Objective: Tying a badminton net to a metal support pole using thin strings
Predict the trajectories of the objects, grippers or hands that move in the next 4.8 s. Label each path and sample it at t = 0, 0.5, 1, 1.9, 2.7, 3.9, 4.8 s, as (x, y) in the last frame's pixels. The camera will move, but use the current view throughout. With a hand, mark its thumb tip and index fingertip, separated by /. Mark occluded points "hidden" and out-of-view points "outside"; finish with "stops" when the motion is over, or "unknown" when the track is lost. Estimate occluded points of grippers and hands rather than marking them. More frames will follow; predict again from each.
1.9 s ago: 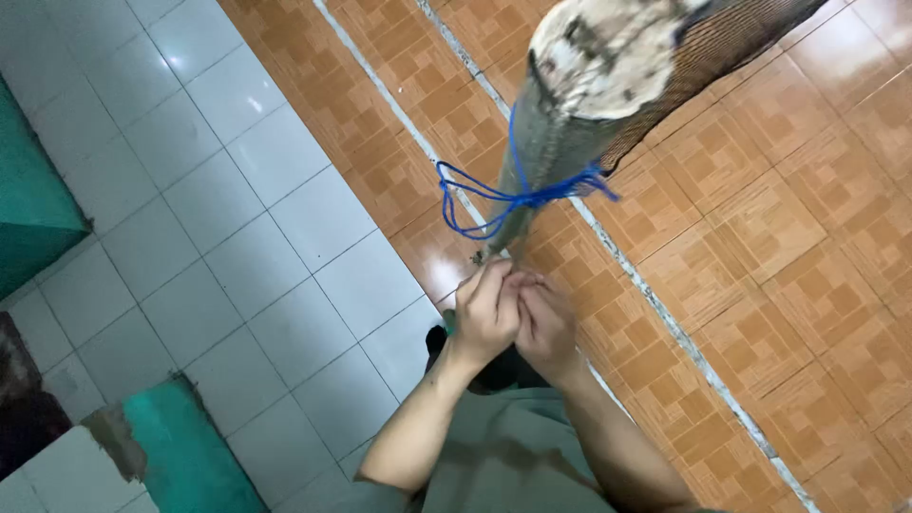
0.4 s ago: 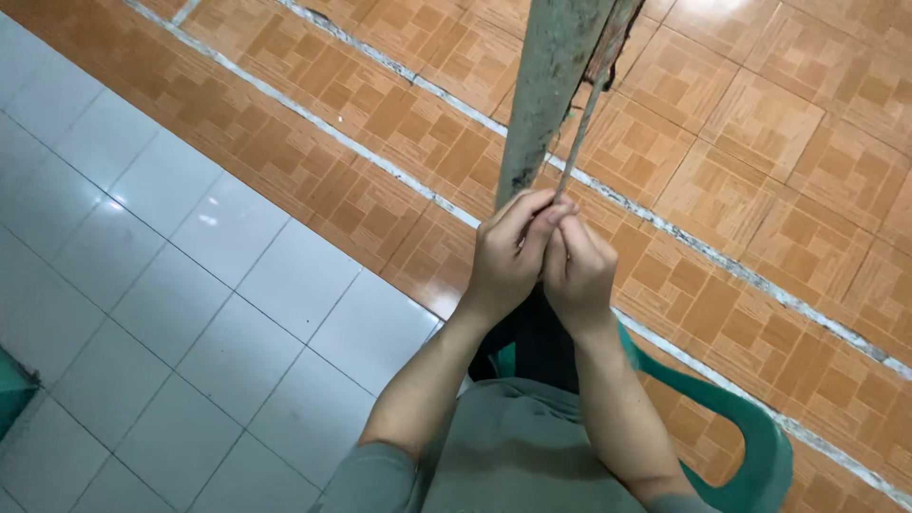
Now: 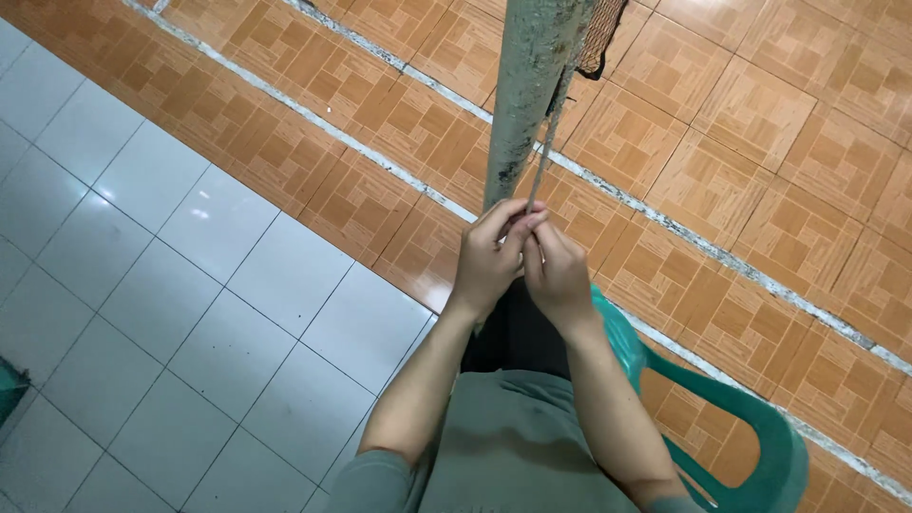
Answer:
thick twisted rope: (549, 143) (558, 123) (578, 135) (572, 172) (566, 175) hidden (502, 180)
left hand: (537, 218)/(540, 208) (545, 226)/(549, 216) (570, 220)/(571, 208) (582, 249)/(582, 233) (565, 268)/(562, 254) (516, 278)/(514, 272) (498, 271)/(499, 265)
right hand: (524, 232)/(522, 242) (527, 242)/(529, 244) (566, 230)/(567, 233) (582, 249)/(584, 250) (563, 272)/(559, 270) (514, 282)/(512, 284) (501, 283)/(499, 277)

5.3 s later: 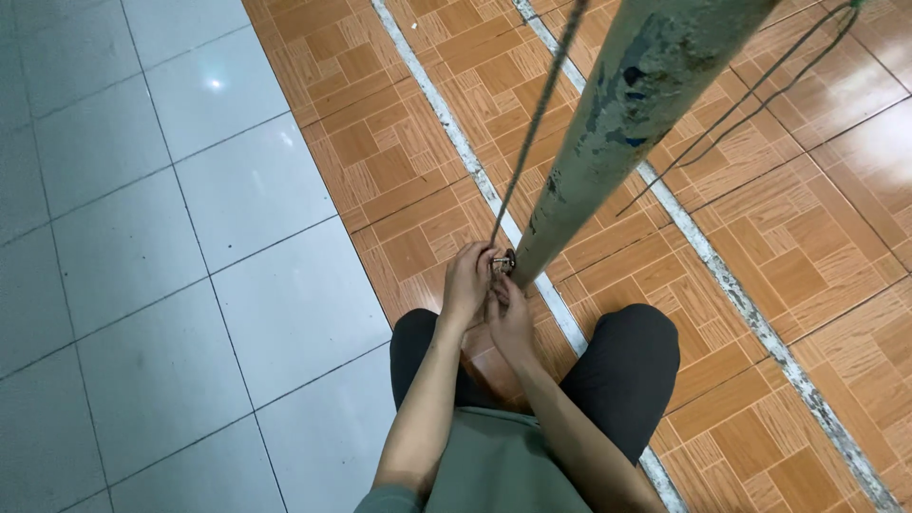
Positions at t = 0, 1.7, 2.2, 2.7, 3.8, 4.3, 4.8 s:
thick twisted rope: (536, 121) (498, 85) (471, 72) (475, 77) (525, 103) (540, 99) (556, 99)
right hand: (489, 298)/(498, 276) (481, 260)/(491, 246) (488, 253)/(486, 250) (486, 261)/(486, 260) (502, 265)/(494, 261) stops

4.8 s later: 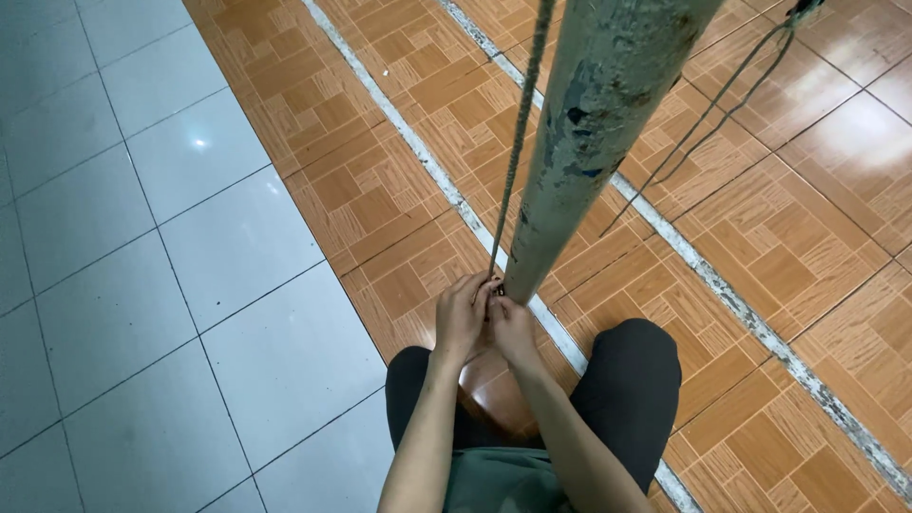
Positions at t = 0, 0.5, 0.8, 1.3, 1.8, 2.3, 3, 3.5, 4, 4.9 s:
thick twisted rope: (517, 143) (498, 154) (496, 157) (489, 156) (507, 161) (501, 160) (505, 162) (515, 162) (526, 165) (532, 169)
left hand: (490, 286)/(493, 275) (481, 282)/(492, 275) (479, 283)/(489, 276) (481, 285)/(494, 281) (487, 288)/(494, 279) (485, 283)/(493, 281) (486, 285)/(494, 282) (492, 308)/(493, 295) (485, 301)/(488, 292) (480, 287)/(478, 287)
right hand: (493, 306)/(482, 307) (487, 301)/(478, 314) (493, 306)/(483, 319) (498, 322)/(491, 336) (491, 305)/(481, 319) (494, 299)/(486, 310) (497, 316)/(487, 321) (503, 315)/(491, 313) (495, 324)/(483, 310) (490, 324)/(485, 299)

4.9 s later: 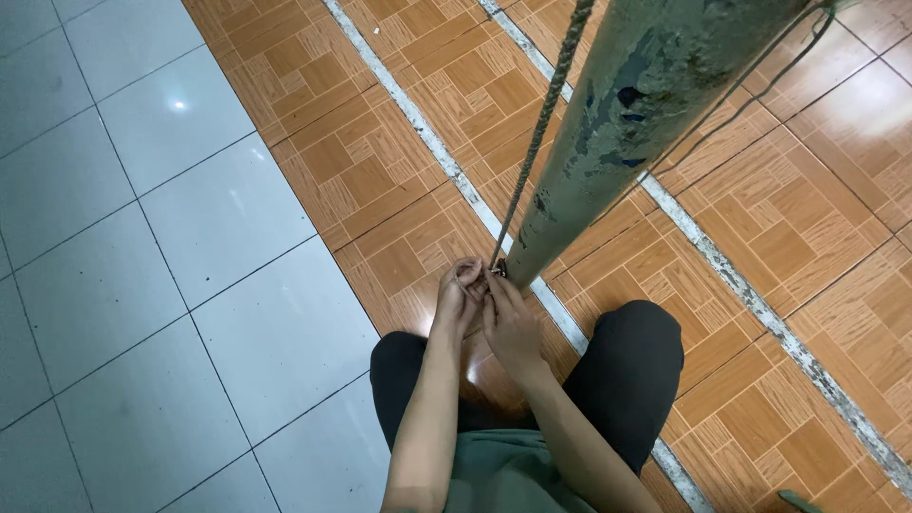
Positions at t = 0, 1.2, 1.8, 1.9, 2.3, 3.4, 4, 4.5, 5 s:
thick twisted rope: (537, 138) (516, 133) (511, 123) (516, 124) (516, 146) (516, 157) (510, 160) (518, 167) (519, 166)
left hand: (478, 262)/(476, 262) (474, 267)/(478, 264) (472, 262)/(478, 255) (472, 262)/(478, 256) (474, 265)/(487, 254) (482, 281)/(484, 272) (482, 282)/(486, 258) (491, 280)/(495, 276) (496, 288)/(474, 284)
right hand: (489, 300)/(484, 275) (506, 286)/(509, 280) (483, 287)/(485, 280) (481, 287)/(487, 273) (473, 289)/(481, 258) (481, 287)/(487, 282) (491, 300)/(496, 284) (488, 303)/(489, 296) (487, 311)/(484, 304)

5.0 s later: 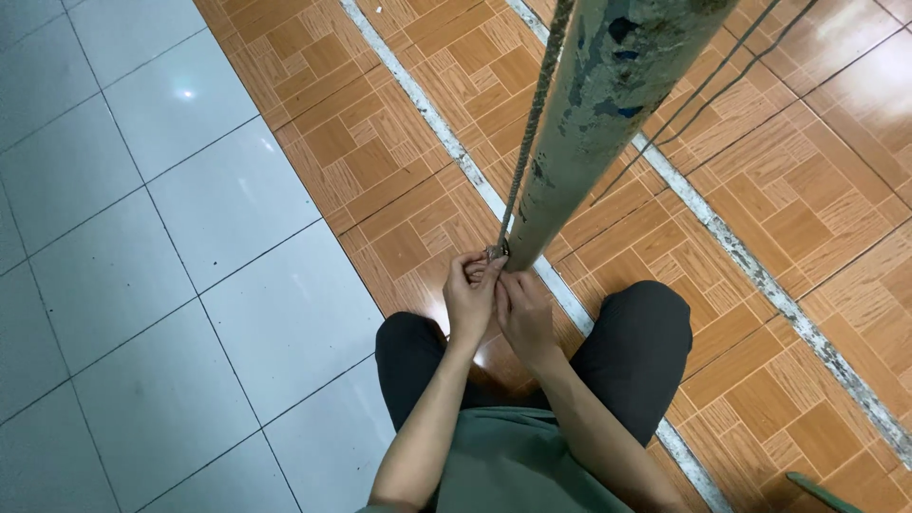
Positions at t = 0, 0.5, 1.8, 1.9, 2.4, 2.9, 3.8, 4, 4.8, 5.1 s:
thick twisted rope: (532, 128) (532, 105) (534, 61) (556, 47) outside stops
thin beige string: (705, 97) (705, 97) (705, 97) (705, 97) (705, 97) (705, 97) (754, 7) (804, 12) (747, 81) (696, 113)
left hand: (507, 261)/(485, 258) (511, 264)/(492, 263) (508, 254)/(501, 266) (519, 252)/(512, 261) (605, 214)/(594, 218) (647, 155)/(633, 163) outside outside (658, 122)/(672, 111) (628, 136)/(640, 125)
right hand: (498, 284)/(496, 277) (500, 282)/(497, 280) (512, 262)/(515, 259) (523, 255)/(527, 256) (616, 219)/(612, 212) (667, 174)/(655, 171) (736, 54)/(726, 51) (765, 36)/(762, 27) (681, 99)/(683, 110) (649, 114)/(650, 128)

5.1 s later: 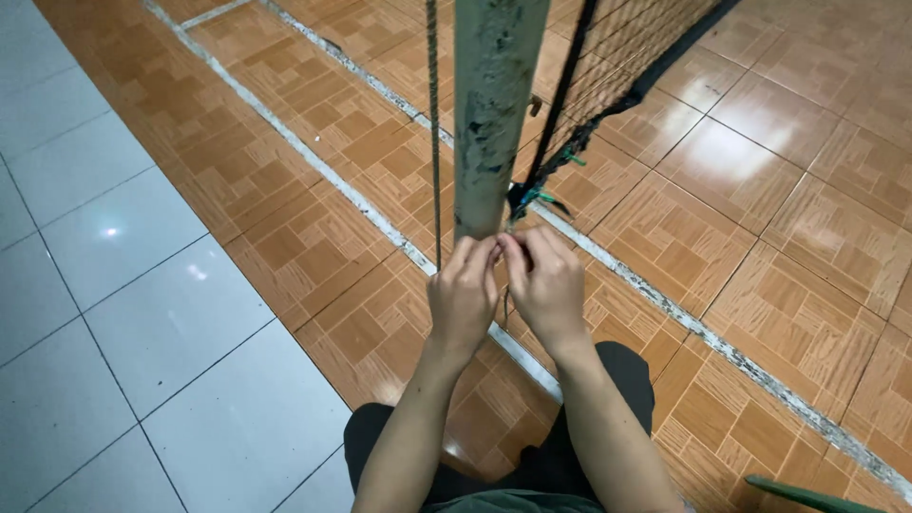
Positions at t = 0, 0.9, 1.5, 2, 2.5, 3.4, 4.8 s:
thin beige string: (506, 249) (485, 262) (484, 224) (480, 229) (450, 259) (452, 255) (447, 271)
black badminton net: (620, 64) (605, 48) (618, 21) (609, 7) (622, 9) (596, 30) (598, 34)
left hand: (495, 252)/(502, 243) (390, 228)/(401, 216) (433, 209)/(443, 217) (401, 247)/(415, 250) (449, 268)/(464, 278) (443, 277)/(453, 257) (458, 289)/(467, 281)
right hand: (500, 238)/(506, 246) (497, 222)/(499, 227) (487, 239)/(482, 222) (483, 258)/(477, 228) (482, 323)/(474, 292) (470, 281)/(465, 273) (465, 276)/(466, 268)

